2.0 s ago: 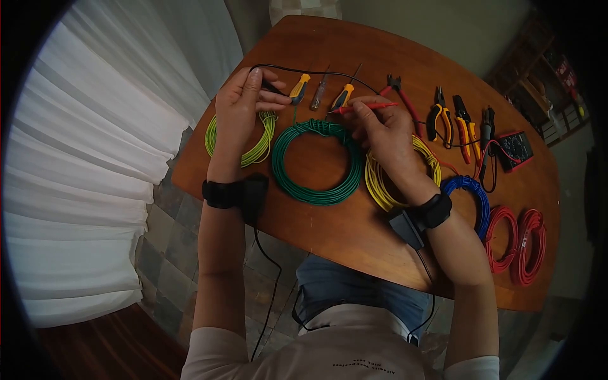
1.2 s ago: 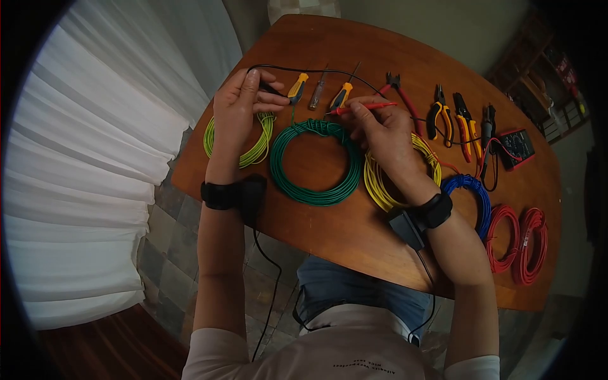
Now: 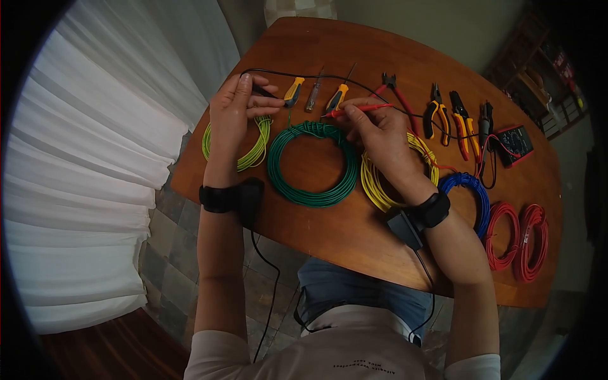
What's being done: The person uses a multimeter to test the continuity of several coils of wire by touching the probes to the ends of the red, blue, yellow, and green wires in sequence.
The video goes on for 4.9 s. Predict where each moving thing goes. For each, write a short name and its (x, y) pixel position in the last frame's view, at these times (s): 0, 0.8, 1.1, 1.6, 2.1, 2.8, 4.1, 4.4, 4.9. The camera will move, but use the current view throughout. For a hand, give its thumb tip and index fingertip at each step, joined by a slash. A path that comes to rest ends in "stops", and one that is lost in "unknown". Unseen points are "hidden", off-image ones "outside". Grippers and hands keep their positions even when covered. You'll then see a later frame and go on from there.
black multimeter probe: (262, 92) (261, 92) (261, 92) (258, 90) (262, 93) (255, 87) (350, 121) (369, 130) (369, 132)
red multimeter probe: (357, 110) (358, 110) (358, 109) (359, 109) (364, 106) (372, 100) (466, 160) (467, 161) (462, 161)

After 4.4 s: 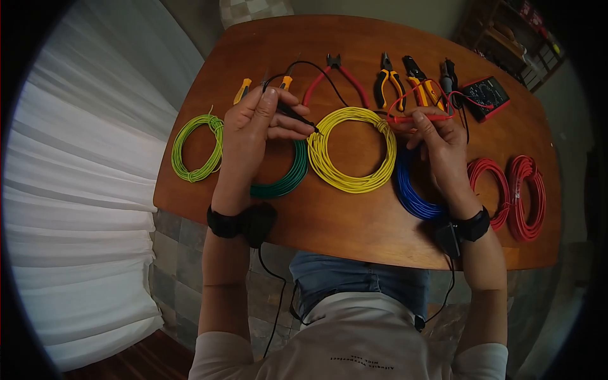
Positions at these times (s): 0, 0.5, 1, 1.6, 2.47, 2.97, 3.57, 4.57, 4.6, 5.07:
black multimeter probe: (292, 112) (293, 114) (293, 113) (286, 107) hidden hidden (290, 110) (415, 114) stops
red multimeter probe: (418, 119) (413, 120) (412, 121) (419, 116) (413, 121) (412, 121) (417, 118) (467, 143) stops
left hand: (269, 89)/(294, 101) (270, 88)/(293, 101) (272, 90)/(293, 101) (254, 85)/(282, 93) unknown
right hand: (418, 112)/(408, 113) (410, 116)/(402, 117) (407, 118)/(399, 117) (416, 113)/(407, 112) (407, 118)/(399, 116) (406, 117)/(400, 117) (416, 113)/(407, 110) (468, 136)/(457, 138) stops

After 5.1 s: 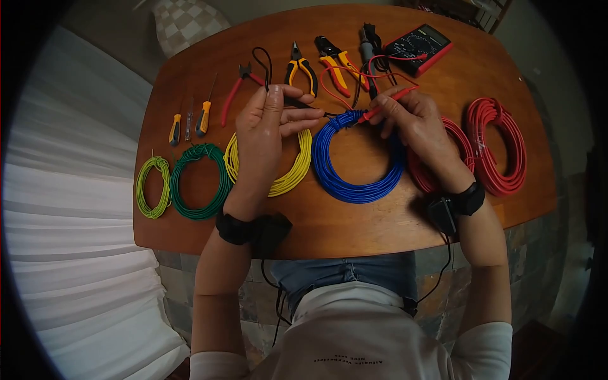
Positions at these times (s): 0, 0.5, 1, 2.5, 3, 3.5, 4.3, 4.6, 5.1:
black multimeter probe: (298, 104) (299, 105) (302, 106) (301, 108) (297, 106) (302, 109) (390, 136) (420, 145) (421, 147)
red multimeter probe: (385, 104) (385, 106) (385, 105) (386, 105) (387, 105) (387, 105) (488, 102) (514, 137) (513, 160)
left hand: (275, 85)/(298, 93) (277, 86)/(300, 95) (274, 85)/(299, 94) (275, 90)/(300, 96) (274, 91)/(299, 96) (277, 93)/(301, 97) (359, 103)/(382, 116) (410, 121)/(421, 135) (410, 127)/(422, 139)
right hand: (382, 96)/(376, 104) (379, 98)/(376, 106) (382, 95)/(377, 102) (380, 99)/(375, 105) (380, 99)/(376, 104) (381, 99)/(376, 105) (494, 91)/(479, 98) (517, 128)/(506, 129) (516, 152)/(507, 152)

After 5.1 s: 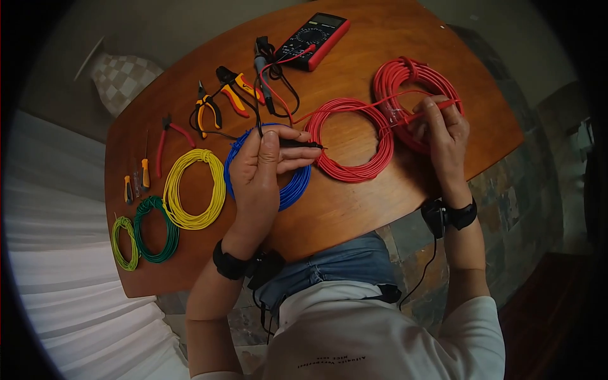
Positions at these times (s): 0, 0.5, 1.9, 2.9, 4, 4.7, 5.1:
black multimeter probe: (293, 143) (294, 143) (293, 143) (279, 131) (414, 111) (413, 111) (413, 99)
red multimeter probe: (430, 110) (439, 109) (443, 112) (461, 103) (465, 60) (462, 65) (471, 66)
left hand: (269, 132)/(295, 135) (271, 131)/(296, 134) (264, 132)/(291, 133) (245, 122)/(274, 121) (401, 95)/(415, 105) (399, 93)/(413, 103) (394, 83)/(410, 92)
right hand: (431, 101)/(421, 105) (436, 100)/(427, 105) (442, 102)/(434, 106) (467, 95)/(453, 96) (467, 50)/(456, 56) (463, 55)/(453, 61) (475, 58)/(464, 60)

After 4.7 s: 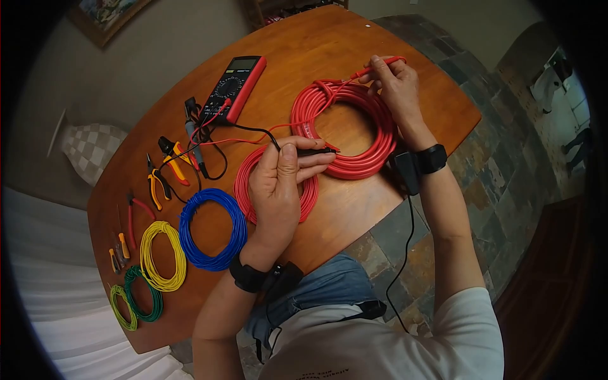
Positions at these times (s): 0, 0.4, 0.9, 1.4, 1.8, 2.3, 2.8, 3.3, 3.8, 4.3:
black multimeter probe: (309, 153) (297, 147) (308, 153) (310, 154) (229, 145) (216, 196) (205, 202) (208, 207) stops
red multimeter probe: (378, 66) (387, 64) (380, 68) (378, 68) (399, 59) (344, 117) (337, 126) stops
left hand: (284, 144)/(311, 143) (266, 142)/(297, 136) (285, 145)/(310, 143) (288, 147)/(313, 144) (196, 146)/(230, 135) (188, 192)/(214, 185) (178, 198)/(203, 193) (183, 200)/(207, 196) stops
right hand: (376, 56)/(368, 65) (389, 54)/(379, 61) (380, 57)/(371, 65) (376, 59)/(368, 66) (403, 51)/(389, 54) (334, 112)/(332, 126) stops

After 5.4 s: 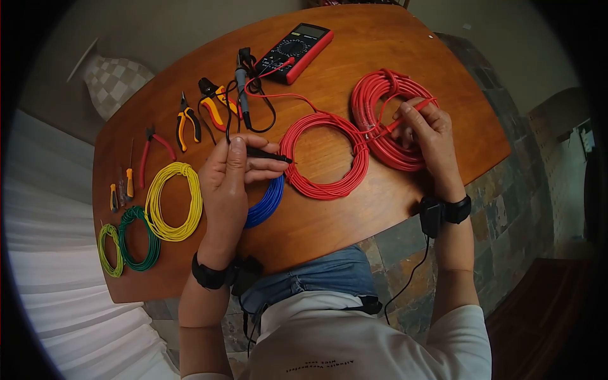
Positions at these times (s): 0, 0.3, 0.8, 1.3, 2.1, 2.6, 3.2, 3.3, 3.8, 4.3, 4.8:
black multimeter probe: (261, 154) (261, 154) (261, 154) (261, 154) (162, 161) (164, 164) (165, 164) (161, 164) (153, 164) (160, 164) (165, 164)
red multimeter probe: (406, 117) (407, 117) (407, 116) (408, 116) (244, 129) (239, 130) (238, 132) (239, 132) (243, 120) (240, 131) (240, 131)
right hand: (406, 104)/(400, 116) (408, 104)/(402, 116) (407, 104)/(401, 115) (415, 100)/(405, 110) (236, 128)/(239, 135) (231, 128)/(234, 135) (231, 128)/(234, 136) (231, 127)/(234, 136) (235, 116)/(237, 124) (232, 126)/(234, 133) (232, 128)/(235, 133)

